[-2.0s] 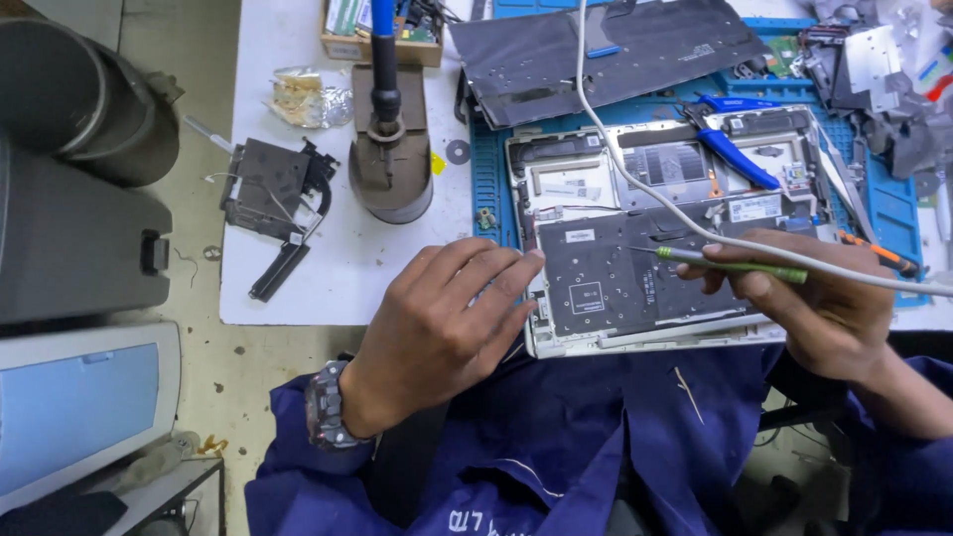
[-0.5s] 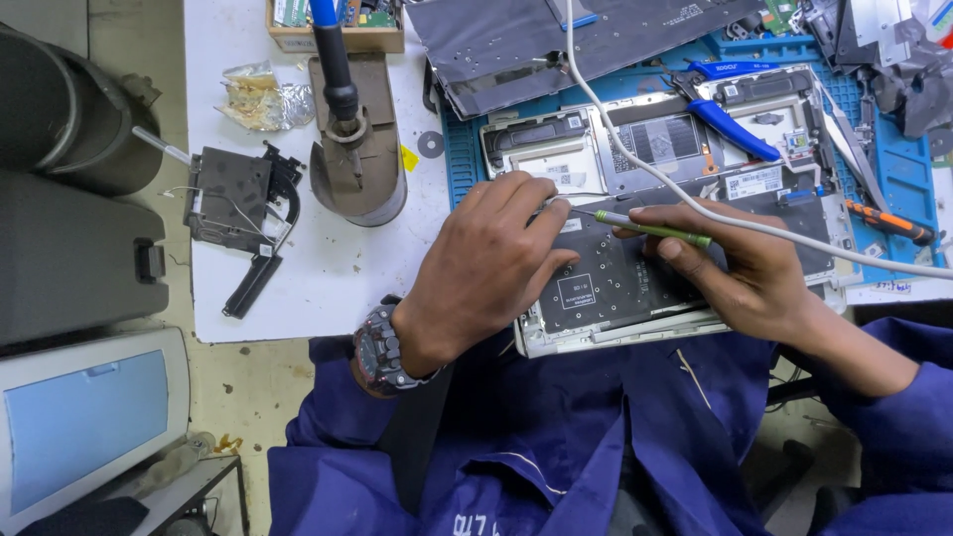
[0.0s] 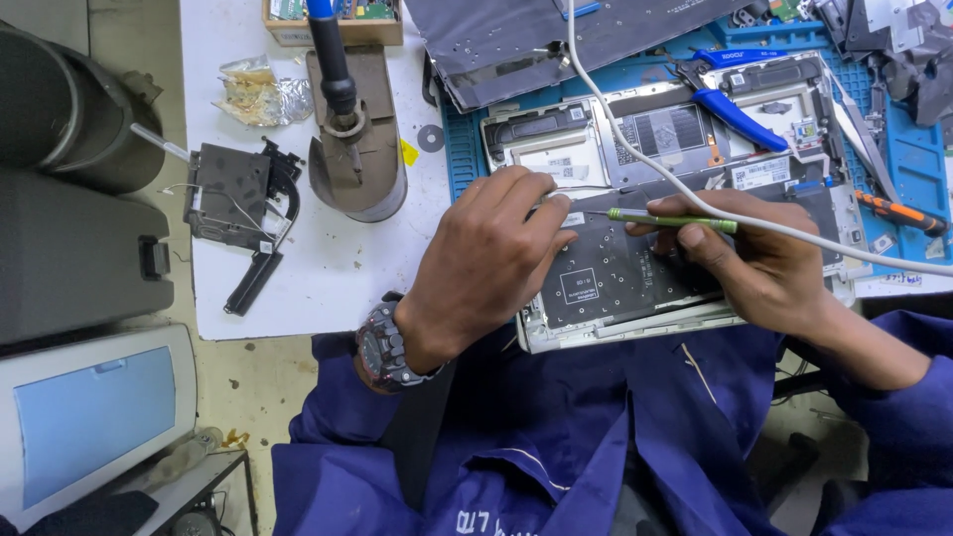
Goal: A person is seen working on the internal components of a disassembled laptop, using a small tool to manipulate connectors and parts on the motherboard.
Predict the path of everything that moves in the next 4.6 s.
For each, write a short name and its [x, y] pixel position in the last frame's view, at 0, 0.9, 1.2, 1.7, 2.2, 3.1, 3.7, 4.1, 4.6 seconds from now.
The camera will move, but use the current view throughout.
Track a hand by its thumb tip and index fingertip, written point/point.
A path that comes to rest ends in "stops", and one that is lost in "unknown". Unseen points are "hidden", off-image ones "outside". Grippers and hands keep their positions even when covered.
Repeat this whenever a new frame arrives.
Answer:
green precision screwdriver: [664, 220] [763, 234] [798, 236] [768, 233] [763, 236] [784, 233] [791, 236] [798, 247] [772, 235]
left hand: [571, 236]/[552, 219] [575, 237]/[589, 228] [578, 270]/[620, 232] [647, 261]/[656, 241] [646, 260]/[664, 239] [650, 273]/[680, 242] [646, 272]/[679, 242] [638, 273]/[674, 242] [650, 266]/[664, 248]
right hand: [684, 231]/[659, 204] [790, 223]/[765, 215] [822, 225]/[787, 223] [789, 227]/[758, 225] [780, 225]/[754, 225] [805, 227]/[766, 223] [781, 244]/[782, 224] [771, 256]/[786, 236] [753, 241]/[803, 216]

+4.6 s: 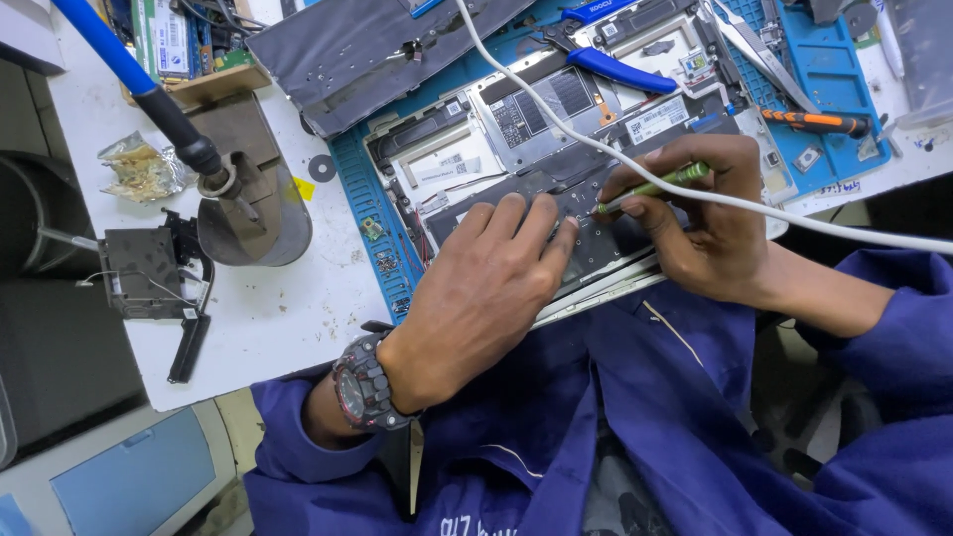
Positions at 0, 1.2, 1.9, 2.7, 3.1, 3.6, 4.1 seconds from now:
green precision screwdriver: [646, 191] [626, 196] [603, 205] [602, 204] [600, 210] [613, 293] [437, 300]
left hand: [548, 246]/[562, 224] [560, 251]/[554, 228] [621, 355]/[614, 326] [619, 357]/[609, 330] [620, 357]/[612, 328] [630, 353]/[621, 339] [603, 351]/[595, 368]
right hand: [633, 200]/[667, 166] [586, 223]/[624, 172] [599, 208]/[603, 168] [602, 210]/[591, 182] [577, 215]/[580, 199] [573, 290]/[581, 284] [439, 314]/[421, 297]

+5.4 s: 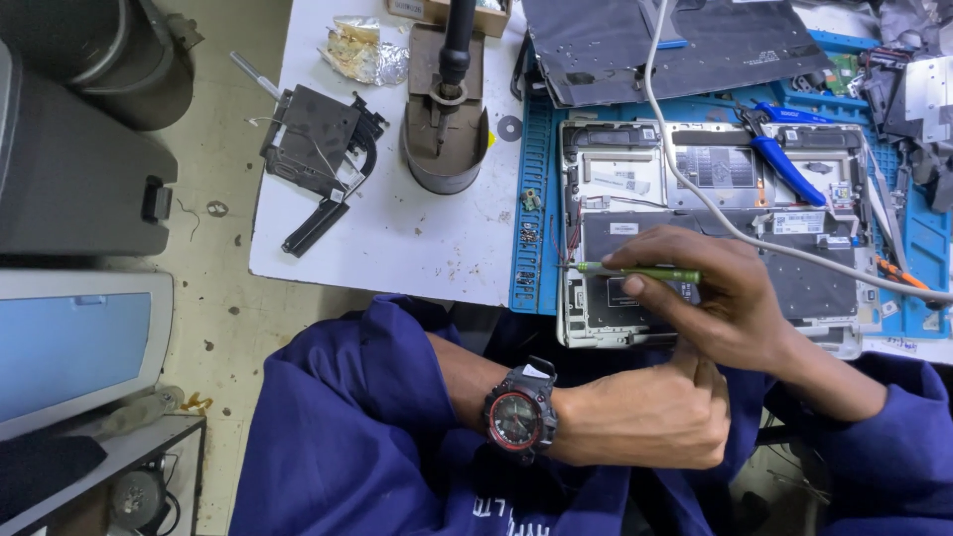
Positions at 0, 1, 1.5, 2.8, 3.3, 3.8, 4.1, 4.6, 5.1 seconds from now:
green precision screwdriver: [630, 271] [853, 316] [842, 311] [881, 304] [894, 253] [879, 257] [869, 261] [855, 266] [832, 281]
left hand: [706, 390]/[683, 394] [750, 369]/[775, 334] [741, 358]/[778, 323] [753, 354]/[782, 318] [748, 355]/[779, 320] [743, 353]/[776, 318] stops
right hand: [629, 285]/[615, 262] [848, 317]/[842, 299] [845, 311]/[835, 296] [852, 307]/[863, 294] [874, 255]/[932, 207] [859, 260]/[938, 238] [847, 263]/[927, 242] [835, 274]/[913, 248] [851, 291]/[880, 260]

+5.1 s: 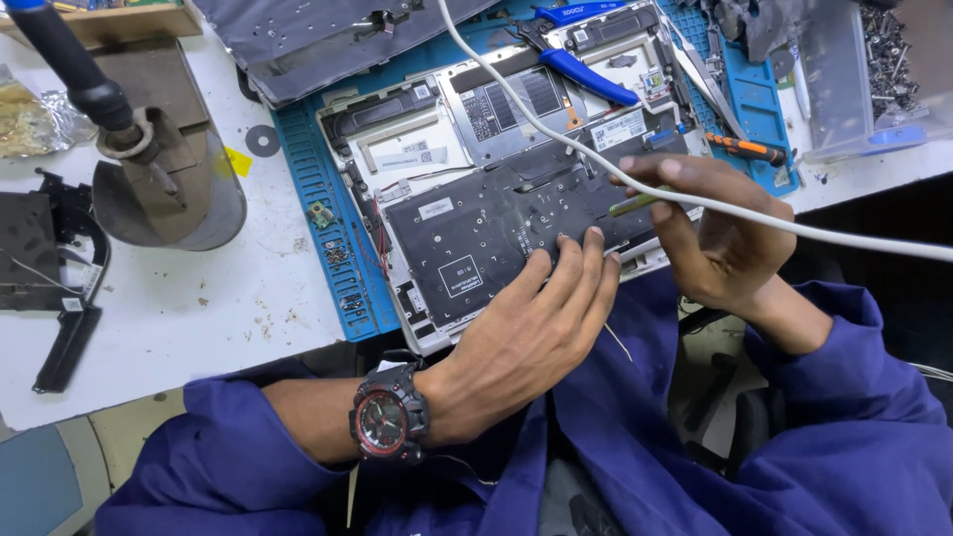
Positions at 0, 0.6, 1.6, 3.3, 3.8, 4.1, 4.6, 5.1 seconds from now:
green precision screwdriver: [637, 203] [639, 205] [633, 209] [388, 296] [386, 296] [388, 296] [428, 292] [732, 217]
left hand: [588, 303]/[613, 251] [591, 305]/[613, 251] [590, 307]/[613, 255] [577, 359]/[558, 384] [582, 349]/[568, 373] [645, 324]/[625, 351] [589, 354]/[583, 365] [609, 353]/[593, 343]
right hand: [659, 206]/[670, 167] [631, 215]/[663, 170] [613, 210]/[625, 189] [396, 310]/[372, 288] [393, 312]/[370, 290] [397, 311]/[374, 289] [440, 306]/[420, 279] [733, 225]/[726, 198]

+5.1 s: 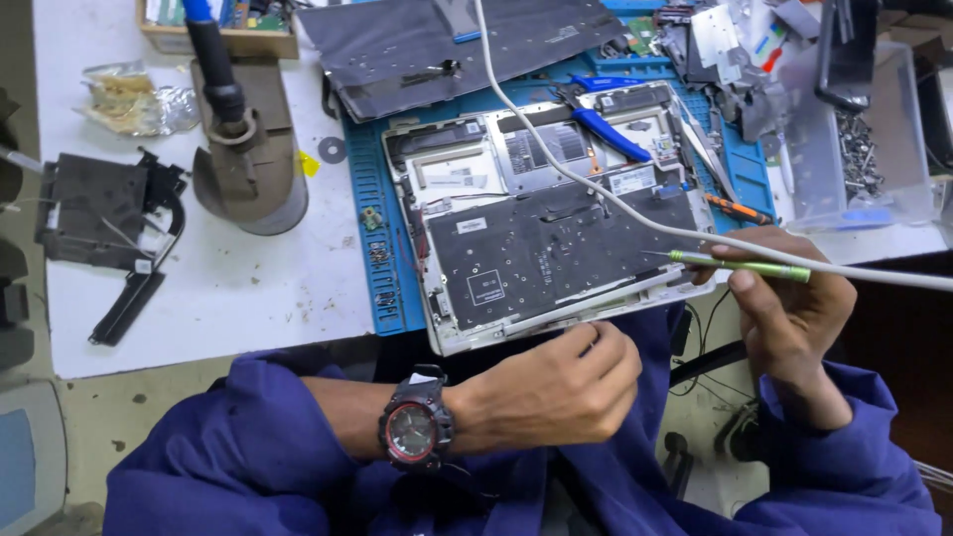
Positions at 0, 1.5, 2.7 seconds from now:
green precision screwdriver: [733, 264] [699, 272] [701, 265]
left hand: [623, 370]/[608, 362] [600, 326]/[617, 289] [602, 322]/[616, 287]
right hand: [734, 271]/[728, 247] [700, 277]/[689, 259] [700, 266]/[695, 252]

